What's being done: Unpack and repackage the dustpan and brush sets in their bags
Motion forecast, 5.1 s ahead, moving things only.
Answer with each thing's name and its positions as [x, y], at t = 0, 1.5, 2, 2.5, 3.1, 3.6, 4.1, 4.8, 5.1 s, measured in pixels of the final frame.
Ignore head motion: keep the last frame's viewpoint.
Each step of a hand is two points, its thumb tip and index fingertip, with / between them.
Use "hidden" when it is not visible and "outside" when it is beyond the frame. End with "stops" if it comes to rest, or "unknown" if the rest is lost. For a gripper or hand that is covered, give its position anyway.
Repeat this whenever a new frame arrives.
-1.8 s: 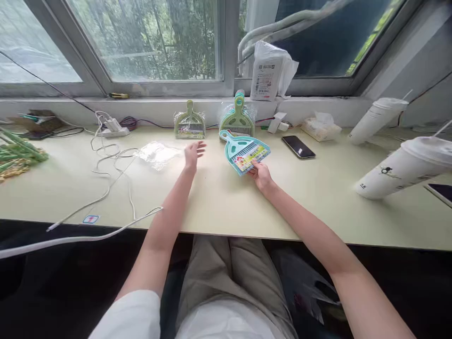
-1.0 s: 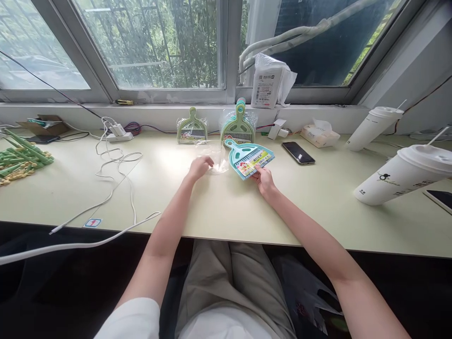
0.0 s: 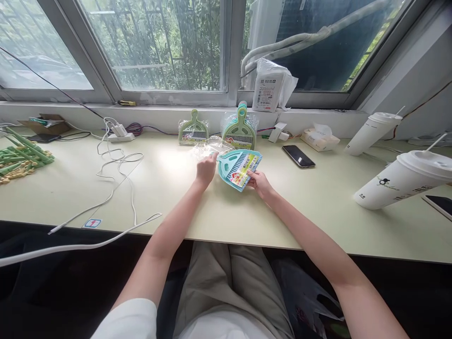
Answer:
teal dustpan and brush set: [237, 168] [253, 149] [251, 148] [251, 150] [264, 145] [260, 144] [254, 147] stops
clear plastic bag: [212, 151] [245, 135] [247, 138] [248, 143] [261, 139] [259, 137] [255, 141] stops
left hand: [211, 161]/[215, 152] [243, 162]/[248, 160] [241, 163]/[239, 160] [243, 165]/[239, 161] [259, 177]/[255, 168] [249, 165]/[246, 160] [247, 165]/[238, 161] stops
right hand: [246, 171]/[245, 171] [258, 160]/[256, 159] [256, 162]/[254, 160] [256, 162]/[254, 160] [265, 158]/[264, 157] [264, 158]/[261, 155] [260, 161]/[256, 158] stops

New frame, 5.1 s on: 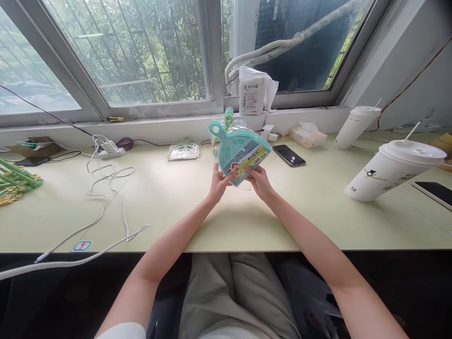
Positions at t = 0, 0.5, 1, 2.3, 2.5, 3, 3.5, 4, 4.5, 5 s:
teal dustpan and brush set: [241, 153] [239, 155] [224, 158] [237, 164] [240, 160] [226, 143] [225, 137] stops
clear plastic bag: [239, 151] [238, 152] [224, 156] [236, 162] [240, 158] [226, 141] [224, 136] stops
light green dustpan: [184, 151] [184, 151] [184, 151] [184, 151] [184, 151] [184, 151] [184, 151] [184, 151] [181, 152] [214, 193]
green brush with gray bristles: [184, 152] [184, 152] [184, 152] [184, 152] [184, 152] [184, 152] [184, 152] [184, 152] [181, 153] [214, 194]
clear plastic bag: [184, 151] [184, 151] [184, 151] [184, 151] [184, 151] [184, 151] [184, 151] [184, 151] [181, 152] [213, 192]
left hand: [238, 174]/[226, 166] [235, 174]/[226, 165] [214, 170]/[214, 165] [225, 175]/[227, 166] [228, 177]/[226, 167] [212, 158]/[213, 157] [215, 151]/[214, 150] [215, 152]/[210, 149] [193, 160]/[192, 160] [222, 214]/[230, 197]
right hand: [246, 167]/[245, 164] [255, 159]/[252, 161] [257, 169]/[247, 157] [252, 171]/[254, 167] [254, 170]/[257, 168] [246, 158]/[243, 155] [240, 148]/[244, 144] [246, 145]/[251, 145] [242, 149]/[244, 145] [224, 186]/[232, 167]

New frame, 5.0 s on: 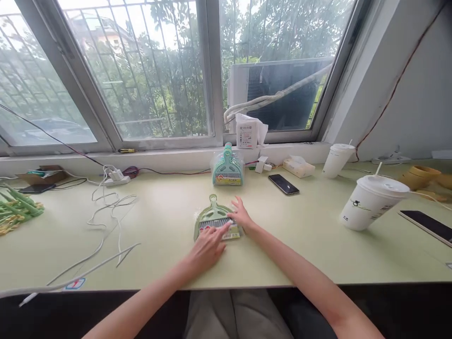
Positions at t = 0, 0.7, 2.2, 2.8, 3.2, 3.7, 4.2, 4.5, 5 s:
light green dustpan: [215, 220] [225, 207] [244, 188] [232, 193] [230, 203] [241, 214] [224, 210] [217, 211] [218, 211]
green brush with gray bristles: [215, 222] [225, 209] [245, 190] [233, 195] [230, 206] [235, 217] [259, 207] [261, 213] [264, 213]
colorful paper label card: [220, 233] [226, 216] [249, 196] [238, 195] [268, 200] [311, 208] stops
clear plastic bag: [215, 219] [226, 206] [159, 183] [182, 188] stops
left hand: [224, 243]/[231, 225] [219, 198]/[220, 197] [175, 193]/[158, 193] [221, 193]/[221, 192] [218, 192]/[221, 198] [230, 198]/[231, 207] [214, 199]/[214, 202] [201, 193]/[203, 196] [210, 198]/[207, 199]
right hand: [225, 213]/[232, 194] [236, 204]/[232, 194] [251, 195]/[256, 191] [243, 195]/[243, 194] unknown

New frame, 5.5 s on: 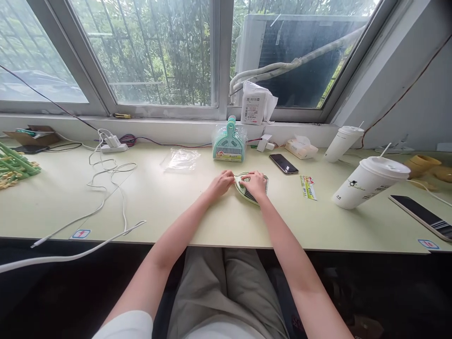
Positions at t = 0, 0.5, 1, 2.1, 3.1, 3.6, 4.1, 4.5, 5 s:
light green dustpan: [247, 188] [245, 187] [241, 181] [222, 168] [223, 170] [223, 169] [224, 165] [224, 165] [231, 164]
green brush with gray bristles: [249, 188] [248, 189] [241, 186] [221, 171] [223, 171] [224, 169] [225, 166] [225, 165] [231, 164]
colorful paper label card: [308, 186] [308, 186] [308, 186] [271, 202] [224, 175] [225, 177] [228, 171] [227, 171] [234, 170]
left hand: [234, 181]/[234, 183] [224, 181]/[231, 182] [231, 170]/[234, 165] [212, 164]/[216, 163] [215, 164]/[218, 163] [220, 174]/[218, 163] [218, 169]/[218, 162] [216, 165]/[218, 163] [196, 173]/[200, 169]
right hand: [241, 181]/[242, 180] [239, 182]/[239, 181] [240, 172]/[243, 172] [286, 209]/[278, 209] [229, 175]/[232, 163] [233, 177]/[234, 168] [229, 172]/[230, 171] [227, 173]/[228, 173] [234, 172]/[236, 171]

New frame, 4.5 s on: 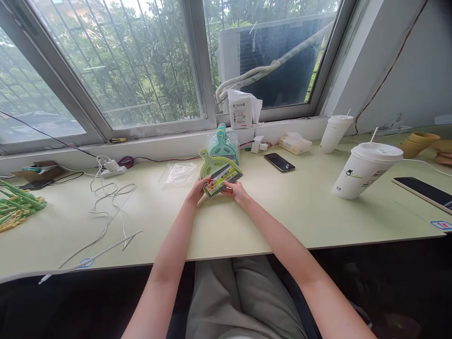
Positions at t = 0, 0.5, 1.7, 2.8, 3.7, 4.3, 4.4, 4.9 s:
light green dustpan: [220, 173] [226, 172] [236, 170] [232, 182] [222, 175] [218, 173] [219, 171] [221, 166]
green brush with gray bristles: [220, 173] [226, 172] [236, 170] [232, 182] [222, 175] [217, 173] [218, 170] [220, 167]
colorful paper label card: [222, 179] [228, 178] [237, 175] [236, 184] [219, 181] [218, 179] [219, 176] [222, 173]
clear plastic bag: [179, 174] [180, 178] [181, 185] [192, 182] [196, 162] [194, 149] [199, 150] [210, 152]
left hand: [211, 175]/[214, 172] [194, 185]/[198, 180] [191, 187]/[192, 189] [204, 190]/[210, 186] [207, 178]/[213, 167] [198, 173]/[202, 160] [203, 175]/[207, 163] [201, 166]/[199, 158]
right hand: [223, 181]/[224, 180] [230, 179]/[231, 177] [239, 177]/[240, 175] [238, 184]/[237, 182] [223, 182]/[225, 180] [220, 180]/[222, 178] [221, 178]/[223, 177] [224, 176]/[224, 174]

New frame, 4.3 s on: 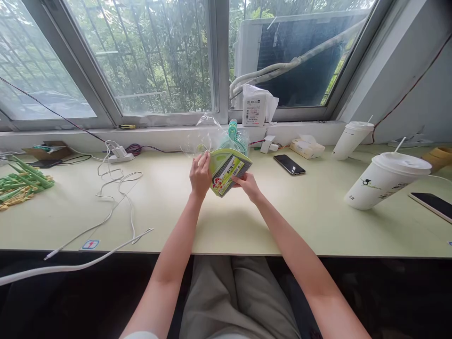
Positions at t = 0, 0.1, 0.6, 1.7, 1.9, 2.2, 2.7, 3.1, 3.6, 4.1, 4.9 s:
light green dustpan: [227, 169] [229, 166] [231, 162] [237, 159] stops
green brush with gray bristles: [227, 169] [228, 165] [230, 162] [237, 161] stops
colorful paper label card: [228, 174] [230, 172] [232, 169] [237, 169] stops
clear plastic bag: [206, 141] [210, 143] [221, 147] [234, 149] [234, 149] [233, 149] [232, 151] [233, 151] [229, 150] [230, 152] [234, 152]
left hand: [207, 167]/[212, 154] [212, 169]/[217, 158] [212, 159]/[209, 152] [228, 169]/[226, 163] [227, 168]/[226, 162] [230, 172]/[226, 162] [229, 170]/[224, 160] [231, 173]/[227, 160] [227, 171]/[223, 159] [228, 172]/[224, 158] [231, 172]/[227, 162]
right hand: [229, 176]/[231, 174] [230, 174]/[232, 173] [234, 172]/[234, 171] [247, 167]/[247, 167] [249, 168]/[252, 164] [246, 171]/[252, 167] [246, 172]/[251, 163] [256, 162]/[254, 167] [243, 170]/[246, 168] [240, 172]/[244, 168] [239, 174]/[246, 167]

